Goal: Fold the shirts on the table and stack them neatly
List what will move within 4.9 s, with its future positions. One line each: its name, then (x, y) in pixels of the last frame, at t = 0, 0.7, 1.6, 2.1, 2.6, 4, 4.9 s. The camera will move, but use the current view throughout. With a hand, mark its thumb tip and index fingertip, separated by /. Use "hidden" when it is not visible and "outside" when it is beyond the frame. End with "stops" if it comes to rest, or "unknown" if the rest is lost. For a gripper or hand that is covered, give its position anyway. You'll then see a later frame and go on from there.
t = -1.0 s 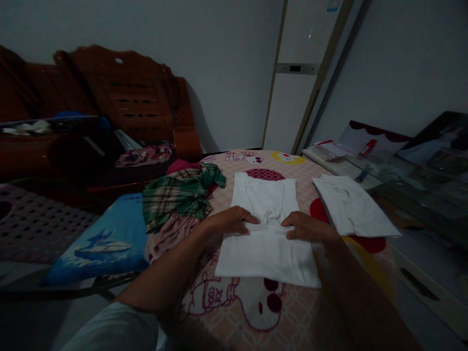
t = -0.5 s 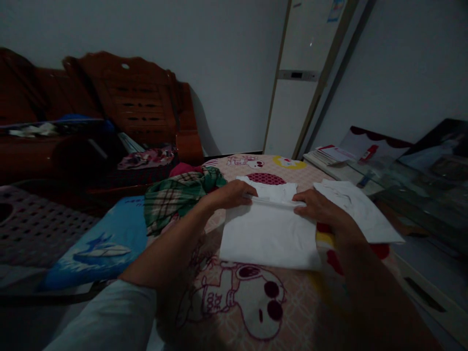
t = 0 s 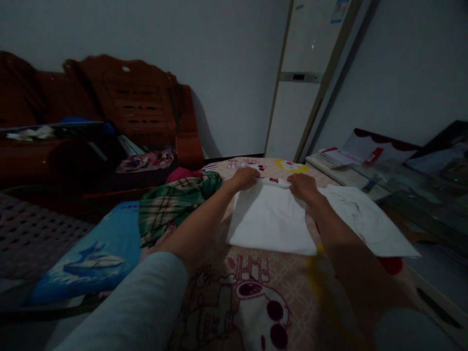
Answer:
left hand: (253, 182)/(257, 179) (261, 204)/(264, 194) (235, 221)/(235, 213) (240, 224)/(231, 227) (244, 228)/(236, 230) (232, 226)/(234, 211) (237, 247)/(256, 242)
right hand: (294, 186)/(289, 185) (276, 204)/(277, 195) (307, 231)/(307, 230) (307, 229)/(309, 232) (307, 234)/(311, 236) (307, 236)/(307, 227) (294, 256)/(285, 256)

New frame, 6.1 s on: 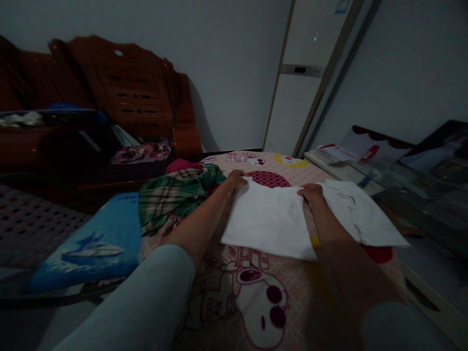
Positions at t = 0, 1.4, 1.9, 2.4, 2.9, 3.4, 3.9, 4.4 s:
white T-shirt: (270, 217) (273, 232) (273, 229) (275, 232) (271, 229) stops
left hand: (246, 183)/(247, 179) (257, 223)/(254, 223) (269, 227)/(269, 223) (273, 232)/(277, 224) (279, 256)/(289, 237) (279, 257)/(289, 236) (279, 243)/(285, 224) (279, 244)/(284, 225)
right hand: (298, 191)/(296, 188) (304, 227)/(300, 223) (287, 229)/(287, 229) (289, 237)/(284, 239) (309, 219)/(300, 214) (307, 213)/(305, 219) (306, 213)/(304, 219) (308, 211)/(306, 213)

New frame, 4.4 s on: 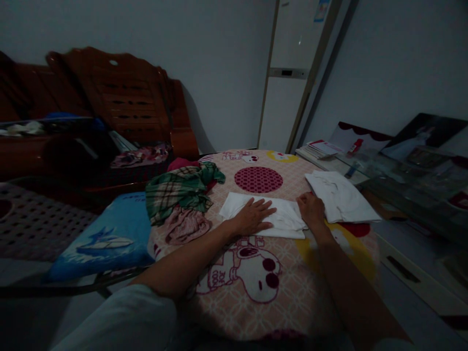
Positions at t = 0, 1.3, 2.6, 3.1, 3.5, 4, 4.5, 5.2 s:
white T-shirt: (265, 214) (260, 215) (259, 214) (259, 214) (259, 214) (261, 215) (262, 215) (294, 191)
left hand: (272, 226)/(276, 211) (237, 200)/(239, 194) (232, 191)/(228, 195) unknown
right hand: (296, 198)/(295, 200) (264, 217)/(264, 202) (263, 217)/(264, 202) (264, 217)/(264, 202) (264, 216)/(264, 203) (294, 200)/(295, 197) (289, 205)/(290, 203) (322, 196)/(330, 184)

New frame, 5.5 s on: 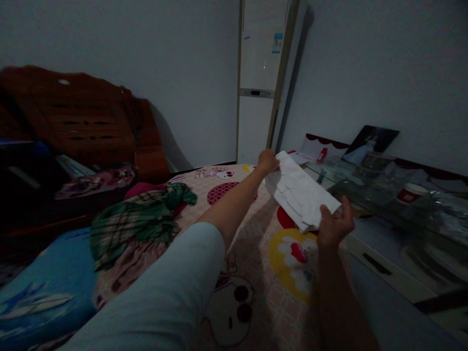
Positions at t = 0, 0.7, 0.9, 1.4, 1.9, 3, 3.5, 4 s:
white T-shirt: (301, 193) (313, 205) (306, 205) stops
green plaid shirt: (137, 222) (137, 222) (137, 222) (136, 221) (133, 222) (219, 217) (235, 220) (223, 219)
left hand: (276, 163)/(276, 163) (299, 189)/(299, 175) (270, 204)/(275, 195) (183, 207)/(184, 199) (179, 201)/(181, 200) (214, 201)/(217, 202) (229, 221)/(229, 222) (197, 191)/(194, 197)
right hand: (322, 206)/(341, 198) (332, 215)/(344, 213) (308, 209)/(312, 200) (257, 229)/(255, 222) (258, 229)/(255, 223) unknown

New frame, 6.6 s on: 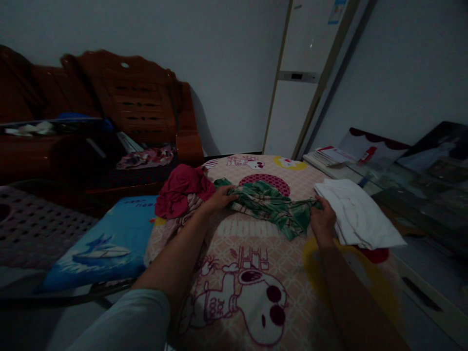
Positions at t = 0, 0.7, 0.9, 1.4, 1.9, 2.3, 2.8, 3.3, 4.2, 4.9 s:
green plaid shirt: (269, 206) (265, 203) (267, 203) (269, 205) (270, 205) (266, 212) (268, 230) (256, 230) (269, 237) (273, 228)
left hand: (240, 197)/(239, 195) (241, 194)/(238, 194) (244, 194)/(240, 194) (242, 189)/(237, 194) (242, 184)/(236, 192) (242, 190)/(239, 193) (234, 189)/(233, 192) (236, 179)/(233, 184) (234, 192)/(234, 187) (236, 187)/(235, 181)
right hand: (313, 205)/(314, 195) (298, 205)/(296, 207) (303, 202)/(301, 206) unknown

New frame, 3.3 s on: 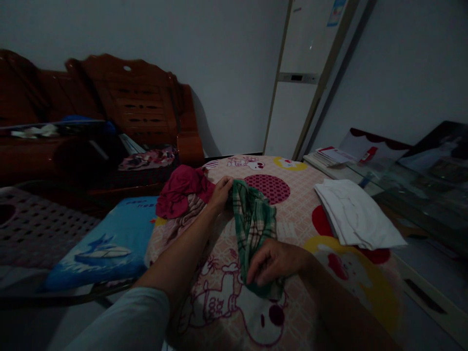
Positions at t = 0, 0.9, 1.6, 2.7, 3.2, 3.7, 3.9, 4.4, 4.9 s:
green plaid shirt: (255, 230) (269, 237) (272, 228) (275, 229) (275, 221) (275, 219) (270, 217) (273, 215) (264, 204)
left hand: (235, 180)/(233, 185) (234, 192)/(234, 187) (236, 187)/(235, 182) (243, 219)/(241, 220) (235, 201)/(229, 202) (223, 196)/(230, 190) (211, 186)/(215, 177) (264, 238)/(265, 227) (219, 184)/(224, 185)
right hand: (257, 283)/(247, 280) (295, 227)/(294, 230) (306, 204)/(305, 210) (309, 208)/(309, 213) (309, 208)/(308, 212) (310, 207)/(310, 212) (312, 207)/(312, 211) (305, 212)/(306, 209) (317, 212)/(315, 206)

